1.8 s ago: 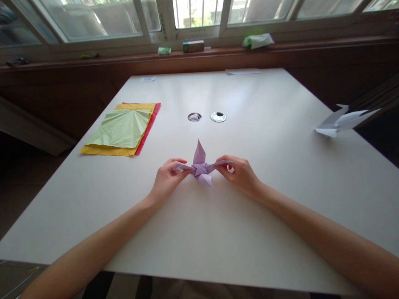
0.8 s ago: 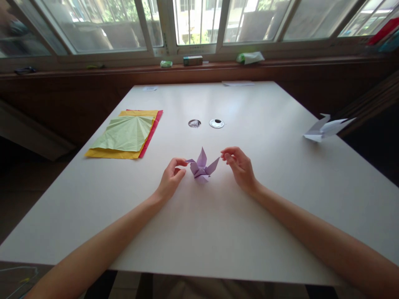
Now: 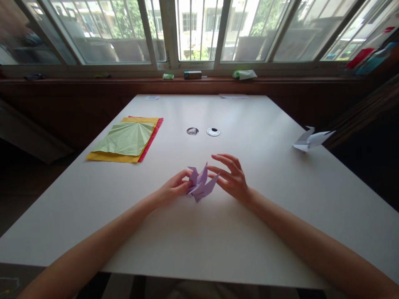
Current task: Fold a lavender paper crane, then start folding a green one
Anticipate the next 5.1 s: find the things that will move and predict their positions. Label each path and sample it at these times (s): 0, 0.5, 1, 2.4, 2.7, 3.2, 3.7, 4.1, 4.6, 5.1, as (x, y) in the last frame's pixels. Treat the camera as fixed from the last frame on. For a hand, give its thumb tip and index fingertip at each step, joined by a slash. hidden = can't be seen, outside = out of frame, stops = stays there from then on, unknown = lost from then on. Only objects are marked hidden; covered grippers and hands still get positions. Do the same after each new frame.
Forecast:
lavender paper crane: (200, 187) (201, 189) (198, 182) (195, 183) (191, 174) (199, 178) (200, 180) (204, 179) (302, 137) (319, 143)
left hand: (194, 181)/(196, 182) (198, 185)/(197, 187) (190, 180)/(193, 178) (186, 180)/(189, 174) (185, 174)/(186, 171) (196, 182)/(194, 183) (197, 183)/(195, 181) (198, 183)/(193, 173) stops
right hand: (212, 173)/(207, 169) (213, 175)/(210, 176) (209, 176)/(214, 182) (220, 183)/(234, 197) (225, 172)/(221, 189) (206, 184)/(209, 187) (210, 182)/(211, 183) (215, 183)/(214, 184) (314, 141)/(312, 141) (333, 144)/(340, 145)

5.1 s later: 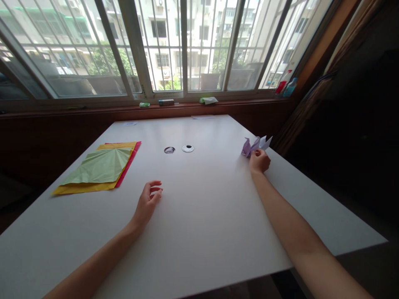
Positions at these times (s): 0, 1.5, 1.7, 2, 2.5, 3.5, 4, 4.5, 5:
light green paper sheet: (100, 166) (72, 172) (146, 169) (165, 181) (170, 182) (171, 184) (171, 195) (172, 187) (171, 186)
left hand: (160, 189)/(160, 183) (95, 181)/(101, 176) (147, 205)/(145, 203) (145, 190)/(148, 184) (144, 185)/(141, 174) (147, 188)/(145, 185) (146, 189)/(150, 183) (149, 190)/(152, 185) (151, 191)/(143, 171)
right hand: (253, 149)/(257, 148) (192, 174)/(191, 174) (194, 173)/(192, 173) (198, 171)/(195, 172) (201, 171)/(198, 171) (198, 168)/(198, 174) (198, 166)/(200, 172) (194, 170)/(197, 174) (184, 180)/(186, 178)

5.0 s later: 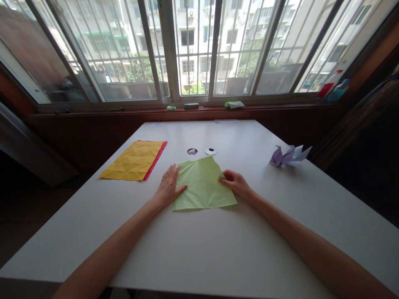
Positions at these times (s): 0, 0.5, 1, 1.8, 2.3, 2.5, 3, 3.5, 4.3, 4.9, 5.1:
light green paper sheet: (203, 184) (204, 182) (205, 181) (209, 191) (207, 192) (205, 197) (200, 218) (202, 208) (204, 213) (200, 221) (201, 222)
left hand: (187, 185)/(180, 167) (186, 180)/(187, 182) (187, 180)/(186, 182) (184, 185)/(188, 181) (180, 178)/(184, 185) (181, 174)/(187, 177) (208, 206)/(208, 198) (207, 198)/(205, 193) (207, 196)/(205, 192) (202, 188)/(199, 188) (202, 189)/(199, 188)
right hand: (219, 180)/(220, 178) (225, 177)/(224, 174) (223, 178)/(221, 174) (230, 180)/(226, 177) (224, 182)/(224, 178) (223, 185)/(219, 175) (216, 190)/(212, 177) (217, 184)/(216, 180) (217, 182)/(216, 183) (210, 188)/(212, 190) (210, 188)/(211, 190)

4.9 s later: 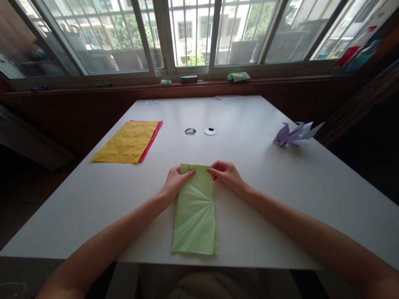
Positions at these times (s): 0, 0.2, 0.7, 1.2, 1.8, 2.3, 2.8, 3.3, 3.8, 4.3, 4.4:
light green paper sheet: (195, 208) (196, 208) (199, 208) (195, 203) (197, 200) (198, 202) (199, 199) (209, 215) (226, 220) (219, 189) (219, 188)
left hand: (197, 171)/(195, 170) (198, 171)/(195, 170) (199, 170)/(196, 169) (191, 168)/(183, 170) (188, 173)/(178, 175) (190, 166)/(185, 165) (184, 160)/(182, 162) (193, 170)/(191, 167) (204, 181)/(196, 186) (194, 165)/(189, 170) (194, 165)/(188, 171)
right hand: (207, 170)/(210, 172) (207, 170)/(209, 172) (209, 168)/(210, 171) (211, 164)/(213, 164) (214, 167)/(217, 168) (209, 161)/(211, 162) (210, 156)/(212, 158) (207, 168)/(211, 168) (206, 183)/(205, 177) (219, 174)/(218, 169) (219, 173)/(218, 169)

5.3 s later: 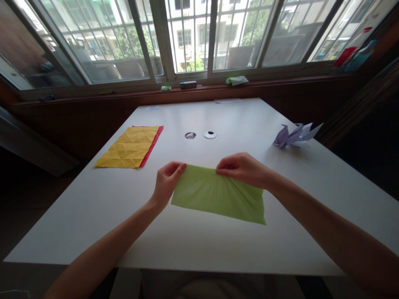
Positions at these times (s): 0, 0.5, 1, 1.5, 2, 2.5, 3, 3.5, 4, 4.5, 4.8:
light green paper sheet: (218, 193) (219, 193) (229, 196) (234, 204) (235, 206) (234, 204) (234, 205) (234, 204) (223, 194) (216, 183) (217, 182)
left hand: (186, 165)/(185, 170) (185, 165)/(183, 168) (186, 171)/(185, 172) (185, 173)/(183, 176) (184, 174)/(183, 177) (186, 174)/(182, 175) (185, 174)/(182, 177) (184, 173)/(182, 176) (173, 169)/(170, 171) (162, 162)/(156, 165) (160, 163)/(156, 166)
right hand: (218, 172)/(217, 176) (219, 172)/(218, 176) (226, 173)/(226, 177) (232, 177)/(233, 180) (231, 176)/(232, 180) (231, 176)/(232, 179) (231, 176)/(232, 180) (231, 177)/(232, 179) (241, 170)/(238, 167) (256, 156)/(257, 152) (254, 156)/(254, 150)

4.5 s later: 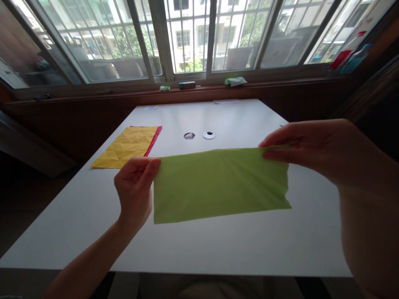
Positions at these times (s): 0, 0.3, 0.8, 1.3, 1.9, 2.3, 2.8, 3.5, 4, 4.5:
right hand: (264, 154)/(264, 149) (262, 153)/(261, 146) (264, 152)/(265, 146) (263, 150)/(261, 145) (274, 153)/(270, 145) (278, 152)/(278, 139) (281, 152)/(284, 138) (279, 154)/(280, 149) (280, 154)/(278, 146) (283, 151)/(279, 145)

